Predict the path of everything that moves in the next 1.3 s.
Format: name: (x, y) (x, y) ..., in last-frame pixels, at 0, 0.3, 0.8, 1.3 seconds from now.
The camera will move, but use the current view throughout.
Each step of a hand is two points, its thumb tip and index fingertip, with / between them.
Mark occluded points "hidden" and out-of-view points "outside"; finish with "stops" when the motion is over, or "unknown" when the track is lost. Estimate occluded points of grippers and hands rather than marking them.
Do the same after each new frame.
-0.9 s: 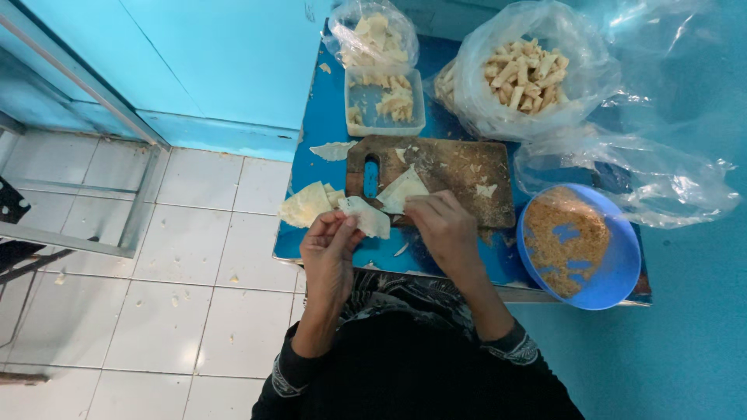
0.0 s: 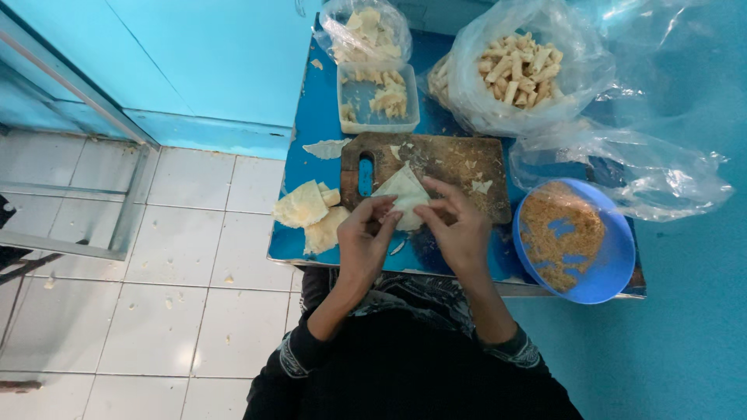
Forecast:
pale spring roll wrapper piece: (407, 211) (408, 208) (368, 207) (342, 207)
left hand: (398, 214)/(394, 198) (399, 220)/(397, 199) (334, 199)/(380, 190) (360, 218)/(356, 198)
right hand: (418, 211)/(428, 183) (417, 206)/(427, 178) (427, 194)/(431, 168) (405, 194)/(409, 187)

